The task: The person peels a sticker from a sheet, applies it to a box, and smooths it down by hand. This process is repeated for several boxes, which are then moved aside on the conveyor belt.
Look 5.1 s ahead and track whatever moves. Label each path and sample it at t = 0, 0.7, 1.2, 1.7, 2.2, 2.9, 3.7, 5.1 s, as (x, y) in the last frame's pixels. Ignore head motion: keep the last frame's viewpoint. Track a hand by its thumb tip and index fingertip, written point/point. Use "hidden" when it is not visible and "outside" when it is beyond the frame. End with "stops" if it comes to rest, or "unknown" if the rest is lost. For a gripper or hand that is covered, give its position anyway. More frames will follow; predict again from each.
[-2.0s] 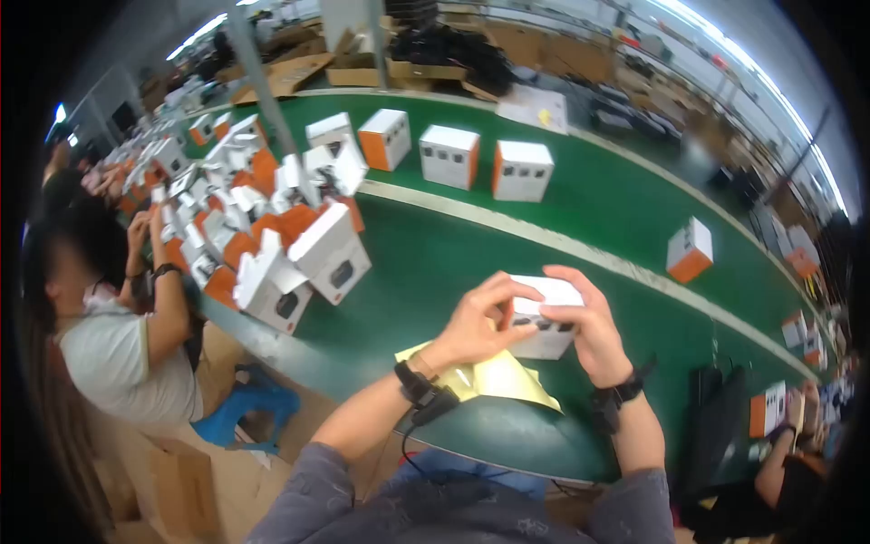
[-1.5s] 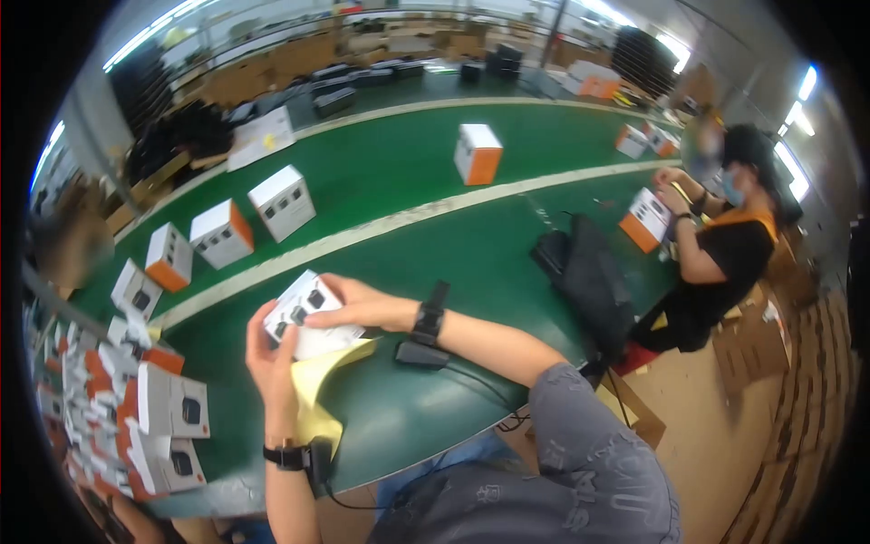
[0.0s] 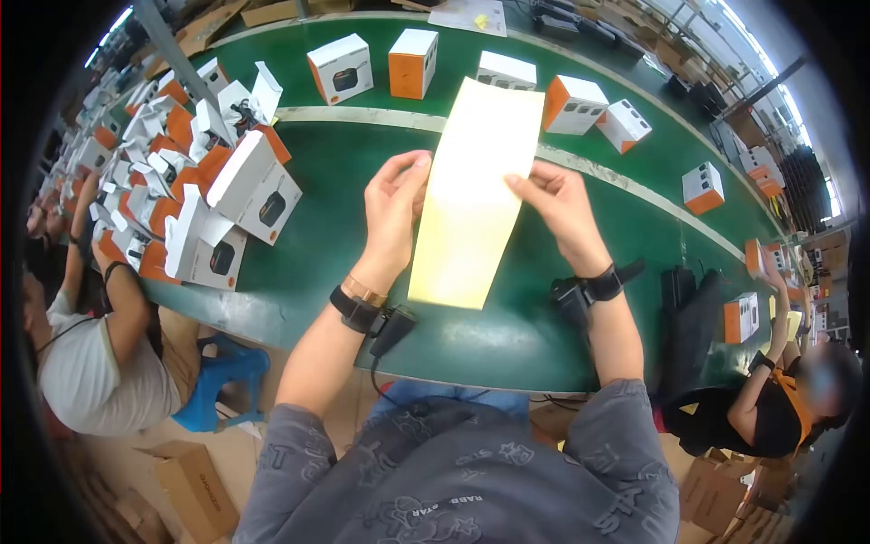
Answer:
yellow sticker sheet: (473, 190) (491, 242) (492, 237) (492, 240) (484, 241) (476, 231) (451, 278) (451, 278)
white and orange box: (340, 68) (340, 68) (340, 68) (340, 68) (340, 68) (340, 68) (536, 102) (492, 207)
left hand: (424, 159)/(435, 162) (463, 190)/(467, 206) (466, 196)/(460, 216) (461, 193)/(462, 210) (459, 192)/(458, 212) (449, 188)/(453, 196) (473, 217)/(475, 207) (467, 219)/(424, 170)
right hand: (505, 179)/(497, 171) (482, 211)/(489, 199) (488, 213)/(485, 211) (483, 219)/(481, 213) (477, 213)/(478, 208) (508, 178)/(505, 173) (531, 99)/(567, 36) (527, 157)/(547, 112)

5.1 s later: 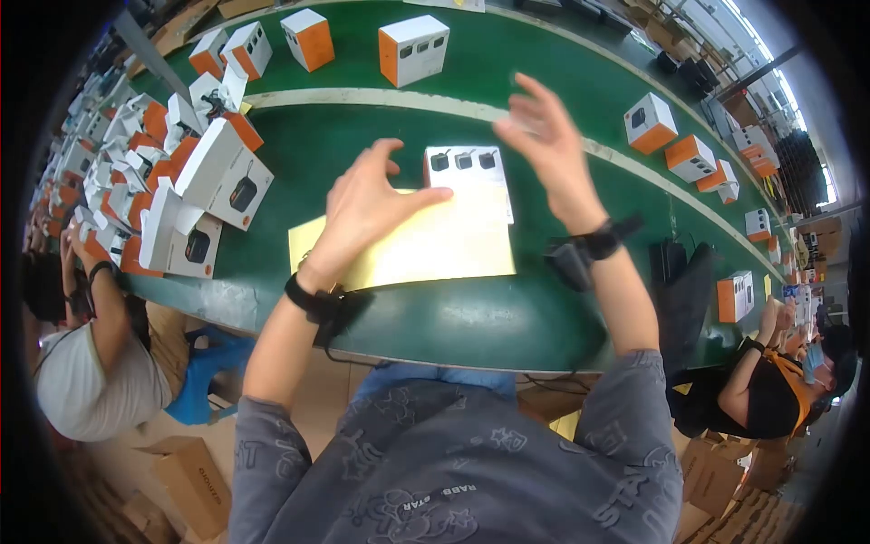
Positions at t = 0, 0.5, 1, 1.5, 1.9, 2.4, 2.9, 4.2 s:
yellow sticker sheet: (412, 245) (412, 245) (412, 245) (412, 245) (412, 245) (412, 245) (412, 245) (370, 150)
white and orange box: (466, 181) (482, 194) (476, 188) (473, 181) (467, 186) (480, 190) (603, 159) (633, 118)
clear round sticker: hidden (506, 152) (487, 166) hidden hidden hidden hidden hidden
left hand: (439, 194)/(394, 146) (476, 229)/(459, 166) (473, 226)/(459, 164) (471, 224)/(456, 163) (458, 226)/(447, 164) (449, 235)/(442, 177) (449, 201)/(444, 213) (337, 132)/(345, 125)
right hand: (499, 126)/(521, 80) (511, 168)/(515, 158) (498, 180)/(492, 170) (484, 182)/(504, 125) (466, 180)/(465, 162) (472, 165)/(459, 157) (621, 145)/(609, 146) (414, 77)/(409, 87)

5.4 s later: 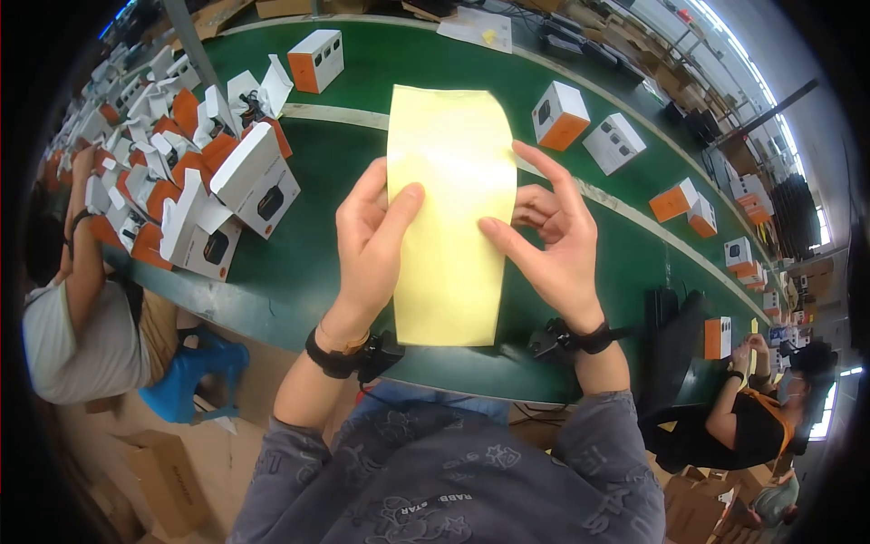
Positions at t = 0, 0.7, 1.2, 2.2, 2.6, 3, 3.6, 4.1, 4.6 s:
yellow sticker sheet: (449, 215) (445, 211) (436, 235) (436, 241) (395, 270) (402, 335) (433, 277) stops
white and orange box: (442, 57) (442, 57) (442, 57) (442, 57) (442, 57) (457, 189) (494, 214) (484, 217) (472, 209)
clear round sticker: hidden hidden hidden hidden (555, 118) (491, 124) (544, 140) (514, 166) (482, 193)
left hand: (422, 187)/(429, 164) (478, 241)/(460, 196) (460, 241)/(445, 193) (442, 235)/(432, 192) (342, 276)/(364, 249) (430, 290)/(427, 281) (487, 239)/(484, 181) (480, 232)/(477, 210) (476, 227)/(473, 206)
right hand: (483, 227)/(513, 145) (507, 248)/(516, 239) (491, 255)/(495, 235) (494, 261)/(500, 250) (545, 178)/(557, 133) (457, 214)/(497, 131) (508, 215)/(545, 144) (527, 186)/(528, 175) (493, 197)/(491, 193)

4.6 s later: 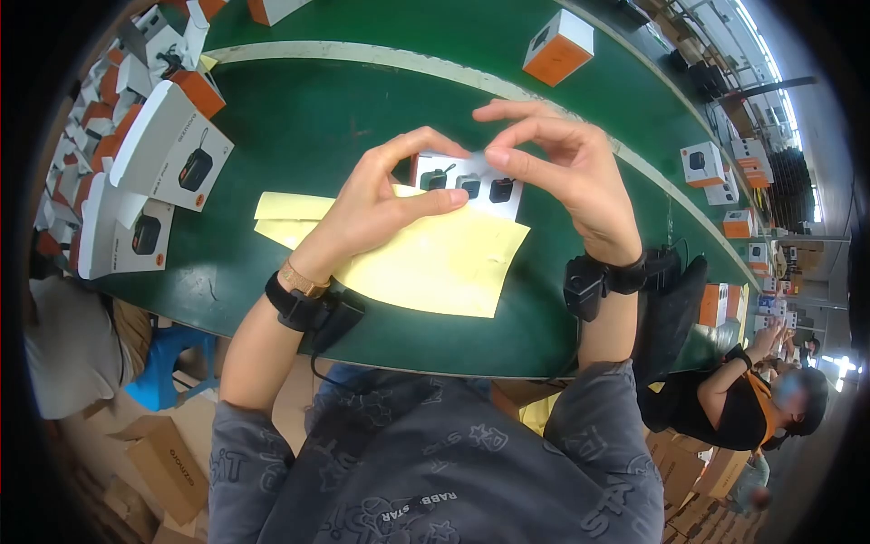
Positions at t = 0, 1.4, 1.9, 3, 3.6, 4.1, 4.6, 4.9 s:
white and orange box: (468, 186) (441, 172) (449, 181) (446, 189) (446, 190) (446, 192) (457, 206) (556, 224)
clear round sticker: (480, 154) (457, 145) (463, 139) (462, 157) (461, 159) hidden hidden hidden
left hand: (469, 200)/(464, 168) (450, 191)/(449, 161) (452, 197)/(451, 161) (455, 198)/(450, 167) (453, 199)/(451, 164) (452, 199)/(448, 163) (450, 218)/(425, 161) (440, 221)/(418, 150)
right hand: (496, 160)/(492, 153) (471, 157)/(470, 150) (484, 149)/(483, 133) (480, 164)/(475, 160) (475, 166)/(473, 148) (469, 175)/(476, 144) (455, 183)/(455, 171) (449, 192)/(452, 144)

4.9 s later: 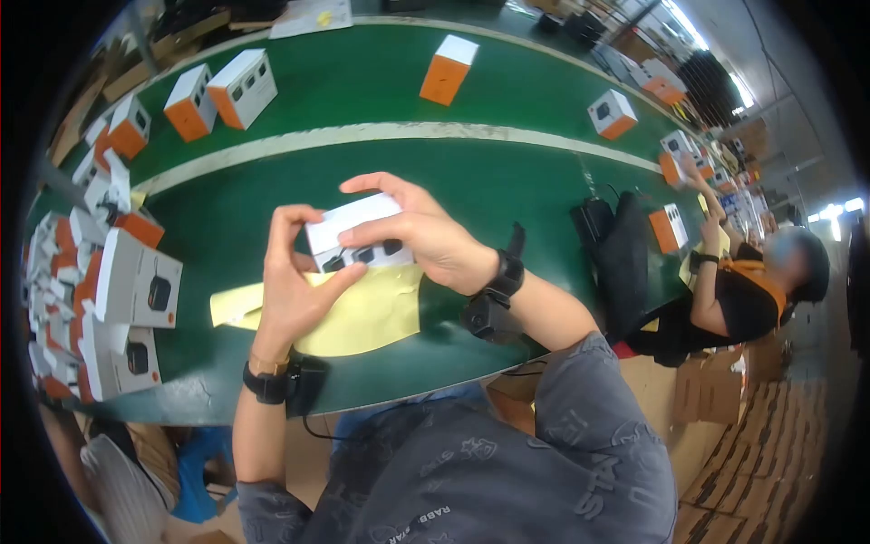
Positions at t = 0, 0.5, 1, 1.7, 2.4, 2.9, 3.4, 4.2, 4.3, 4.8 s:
yellow sticker sheet: (347, 313) (347, 313) (347, 313) (347, 313) (347, 313) (347, 313) (347, 313) (353, 177) (345, 174) (379, 177)
white and orange box: (359, 234) (344, 223) (224, 210) (170, 183) (288, 67) (449, 70) stops
white and orange box: (129, 125) (129, 125) (129, 125) (129, 125) (129, 125) (221, 63) (252, 102) (267, 146) (270, 153) (286, 192)
left hand: (358, 265)/(319, 216) (343, 240)/(300, 187) (275, 212)/(249, 200) (268, 218)/(252, 206) (274, 216)/(262, 207) (287, 214)/(273, 206) (296, 223)/(287, 225) (309, 182)/(277, 132) (309, 178)/(307, 156) (325, 205)/(328, 188)
right hand: (348, 240)/(342, 200) (383, 185)/(356, 196) (336, 170)/(335, 188) (276, 138)/(279, 156) (319, 78)/(323, 80) (225, 81)/(265, 32) (299, 105)/(308, 66) (408, 161)/(395, 136) (406, 163)/(396, 140) (410, 128)/(410, 112)

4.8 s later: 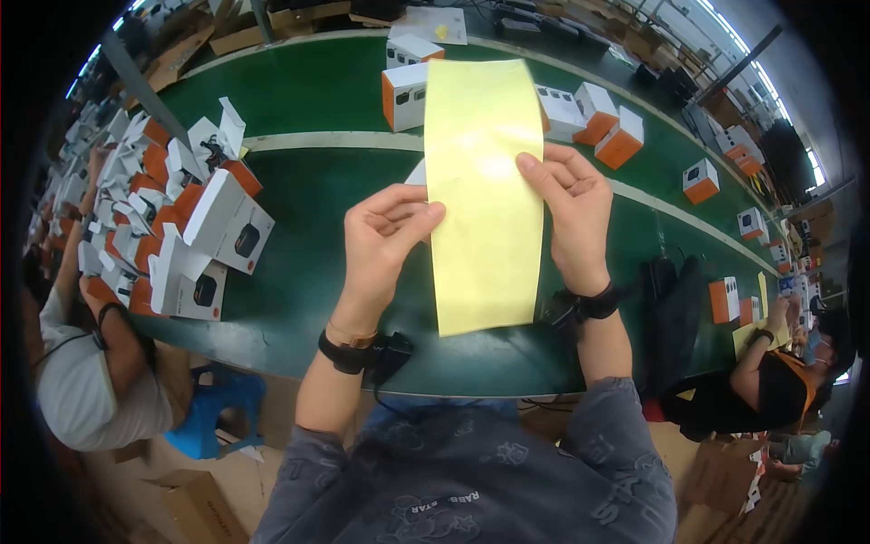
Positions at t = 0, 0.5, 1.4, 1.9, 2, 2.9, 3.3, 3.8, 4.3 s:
yellow sticker sheet: (484, 194) (468, 227) (460, 228) (378, 296) (358, 401) (427, 305) stops
white and orange box: (417, 175) (417, 175) (417, 175) (417, 175) (417, 175) (445, 220) (440, 222) (434, 223) (433, 225)
clear round sticker: hidden hidden hidden hidden (489, 109) (474, 191) (464, 207) (448, 213) (447, 206)
left hand: (438, 206)/(441, 193) (433, 203)/(405, 160) (431, 208)/(403, 158) (275, 246)/(288, 233) (283, 273)/(299, 283) (440, 233)/(437, 208) stops
right hand: (522, 159)/(523, 146) (471, 207)/(474, 186) (460, 227)/(458, 219) (505, 168)/(522, 117) (463, 207)/(492, 119) (488, 202)/(490, 191) (479, 210)/(472, 208) (464, 219)/(455, 213) (460, 215)/(458, 205)

